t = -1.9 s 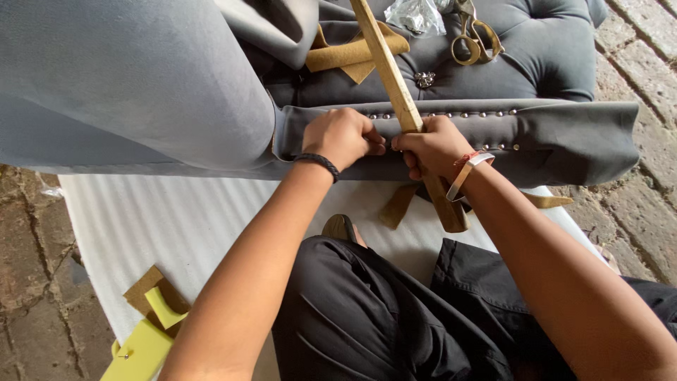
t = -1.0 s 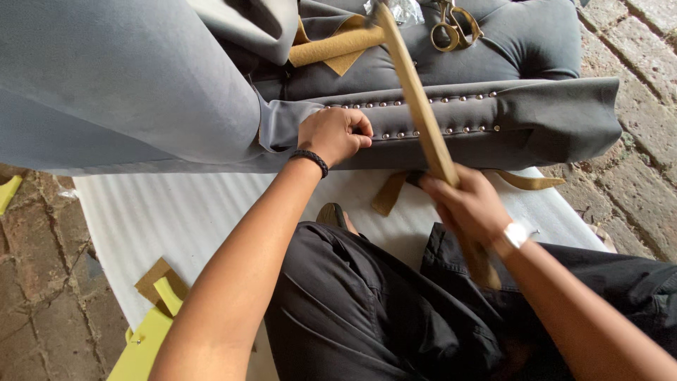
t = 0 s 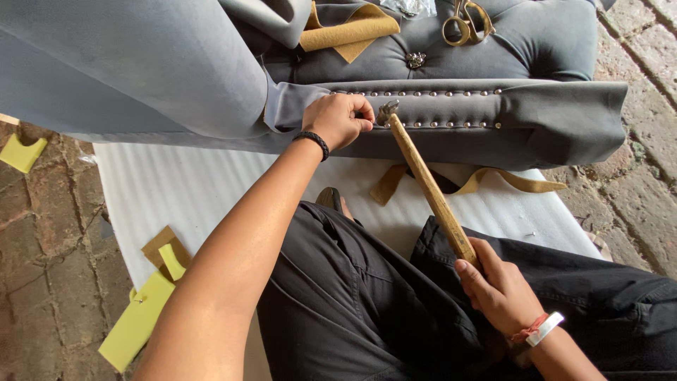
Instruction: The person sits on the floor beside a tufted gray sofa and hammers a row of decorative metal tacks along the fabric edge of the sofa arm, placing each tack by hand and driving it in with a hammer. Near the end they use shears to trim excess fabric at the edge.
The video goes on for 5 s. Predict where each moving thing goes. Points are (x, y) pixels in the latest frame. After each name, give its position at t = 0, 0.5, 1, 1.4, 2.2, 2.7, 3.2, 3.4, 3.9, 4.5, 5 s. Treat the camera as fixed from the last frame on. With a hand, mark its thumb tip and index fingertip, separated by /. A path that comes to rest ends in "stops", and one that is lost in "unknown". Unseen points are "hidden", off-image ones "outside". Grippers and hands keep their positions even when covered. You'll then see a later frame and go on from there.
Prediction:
wooden-handled hammer: (437, 201) (439, 199) (442, 196) (449, 190) (450, 194) (472, 179) (458, 182) (443, 199) (469, 181) (479, 189) (471, 185)
left hand: (370, 125)/(368, 121) (373, 125)/(371, 122) (379, 127)/(375, 120) (371, 120)/(378, 121) (376, 130)/(371, 115) (359, 128)/(359, 115) (358, 124)/(359, 113) (359, 123)/(360, 113) (371, 132)/(353, 118) (359, 103)/(350, 100) (357, 103)/(346, 103)
right hand: (454, 260)/(456, 243) (454, 258)/(458, 246) (456, 251)/(464, 246) (463, 245)/(467, 241) (461, 244)/(467, 244) (479, 252)/(476, 241) (469, 248)/(475, 253) (457, 253)/(477, 257) (478, 242)/(473, 246) (517, 188)/(528, 187) (508, 190)/(518, 190)

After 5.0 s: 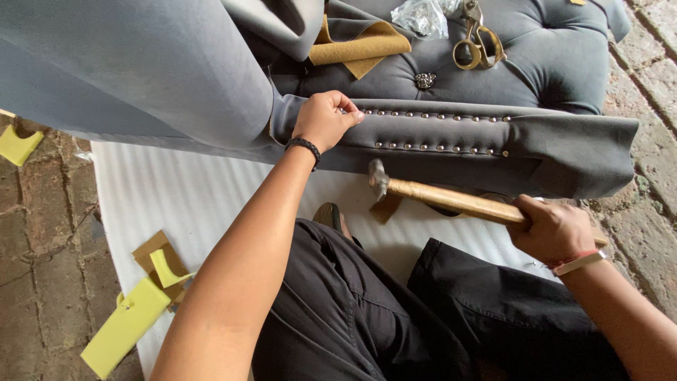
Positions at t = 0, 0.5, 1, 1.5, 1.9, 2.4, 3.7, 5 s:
wooden-handled hammer: (471, 205) (467, 192) (517, 132) (510, 124) (522, 121) (425, 108) (397, 85) (459, 185)
silver dome tack: hidden hidden hidden hidden (402, 77) (391, 181) (376, 137) (369, 144)
left hand: (361, 117)/(351, 116) (356, 116)/(348, 115) (414, 95)/(412, 79) (403, 90)/(405, 86) (400, 74)/(400, 73) (386, 184)/(385, 179) (372, 139)/(371, 133) (364, 142)/(365, 138)
right hand: (508, 214)/(517, 214) (497, 212)/(510, 213) (504, 191)/(511, 195) (496, 191)/(499, 197) (502, 189)/(502, 193) (397, 180)/(394, 182) (387, 134)/(397, 143) (451, 259)/(448, 235)

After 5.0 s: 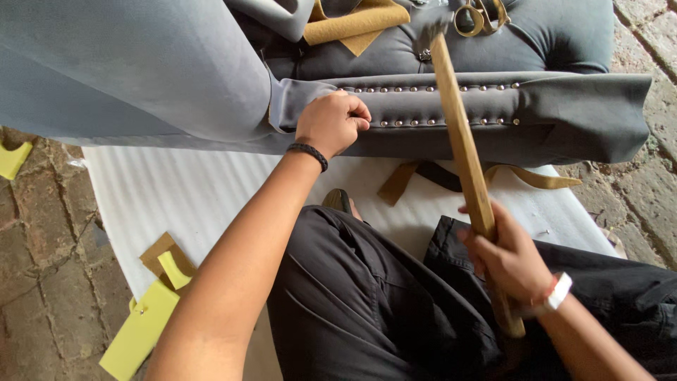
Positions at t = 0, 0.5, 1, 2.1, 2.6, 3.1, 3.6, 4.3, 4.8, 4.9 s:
wooden-handled hammer: (467, 159) (452, 196) (443, 206) (445, 190) (446, 182) (457, 180) (450, 186) (453, 172) (474, 164) (494, 186)
left hand: (365, 123)/(366, 119) (361, 120)/(363, 118) (366, 121)/(366, 117) (373, 121)/(371, 114) (370, 119)/(371, 114) (366, 119)/(367, 107) (344, 105)/(347, 98) (344, 105)/(348, 100) (342, 108)/(345, 103) (340, 108)/(344, 103)
right hand: (464, 234)/(459, 211) (472, 258)/(460, 242) (461, 261)/(455, 248) (463, 246)/(457, 240) (466, 241)/(462, 240) (466, 241)/(457, 237) (467, 249)/(457, 250) (484, 230)/(481, 225) (500, 188)/(518, 189) (505, 184)/(503, 164)

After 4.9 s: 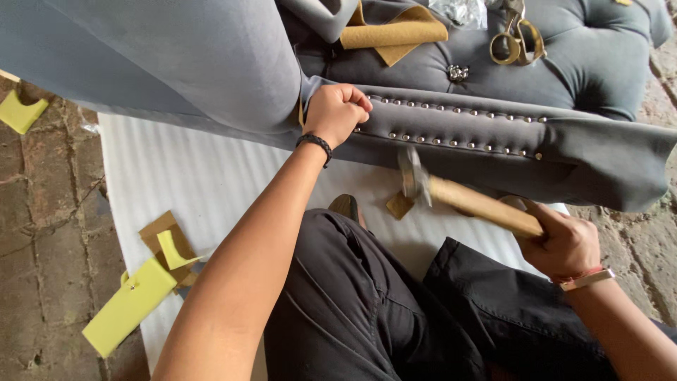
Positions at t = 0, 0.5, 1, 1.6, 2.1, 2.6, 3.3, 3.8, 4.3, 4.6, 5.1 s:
wooden-handled hammer: (502, 216) (479, 216) (494, 206) (493, 200) (577, 107) (558, 104) (554, 101) (552, 100) (555, 106) (548, 111) (546, 112)
left hand: (361, 115)/(365, 110) (359, 114)/(363, 109) (360, 114)/(364, 110) (366, 116)/(362, 110) (473, 150)/(458, 142) (449, 93)/(445, 86) (469, 156)/(474, 129) (373, 135)/(374, 107) (381, 140)/(371, 107) (417, 145)/(403, 110) (396, 122)/(393, 112)
right hand: (514, 216)/(514, 195) (503, 225)/(510, 224) (514, 222)/(519, 199) (517, 220)/(532, 218) (540, 179)/(550, 193) (521, 175)/(528, 188) (523, 172)/(525, 184) (522, 171)/(527, 182) (523, 170)/(529, 180) (519, 172)/(525, 180) (518, 175)/(522, 180)

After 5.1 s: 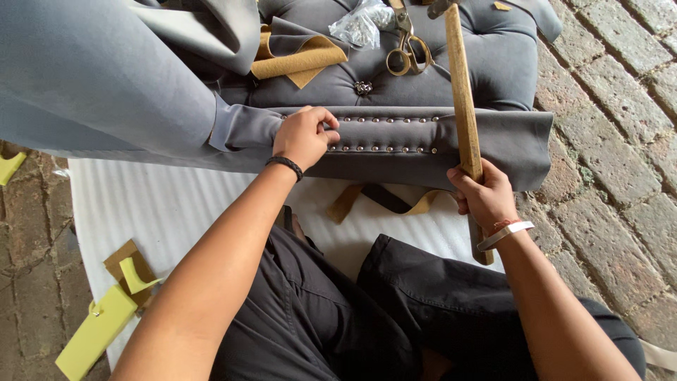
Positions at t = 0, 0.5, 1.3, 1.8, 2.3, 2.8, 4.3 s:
wooden-handled hammer: (463, 111) (465, 108) (471, 113) (467, 115) (464, 118) (466, 113) (399, 108)
silver dome tack: hidden hidden hidden hidden hidden (357, 87) (349, 167)
left hand: (336, 136)/(332, 127) (313, 120)/(312, 117) (322, 122)/(321, 120) (355, 154)/(345, 122) (362, 99)/(362, 87) (356, 77)/(353, 77) (343, 160)/(346, 158)
right hand: (450, 171)/(456, 175) (452, 173)/(458, 177) (456, 173)/(461, 178) (453, 176)/(459, 179) (452, 179)/(458, 183) (456, 182)/(457, 184) (368, 179)/(362, 180)

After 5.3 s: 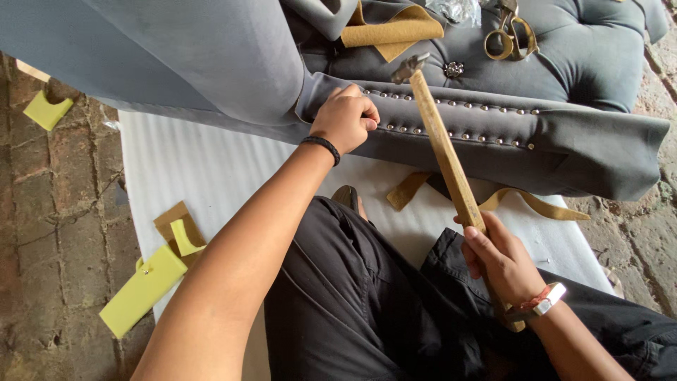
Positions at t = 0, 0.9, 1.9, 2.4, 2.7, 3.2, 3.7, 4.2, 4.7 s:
wooden-handled hammer: (452, 171) (438, 191) (443, 194) (466, 169) (468, 171) (441, 179) (592, 47) (558, 12) (558, 12)
brass-handled shears: (509, 21) (509, 21) (509, 21) (509, 21) (509, 21) (509, 21) (509, 21) (509, 5) (520, 83)
left hand: (373, 125)/(372, 123) (380, 120)/(384, 117) (358, 109)/(367, 103) (353, 109)/(366, 101) (351, 107)/(364, 101) (351, 116)/(362, 104) (354, 114)/(361, 110) (353, 118)/(359, 114) (350, 115)/(356, 120)
right hand: (468, 227)/(455, 222) (476, 232)/(490, 248) (473, 232)/(480, 254) (495, 228)/(488, 234) (497, 229)/(491, 234) (475, 225)/(484, 244) (552, 129)/(590, 97) (486, 63)/(507, 44) (513, 139)/(509, 149)

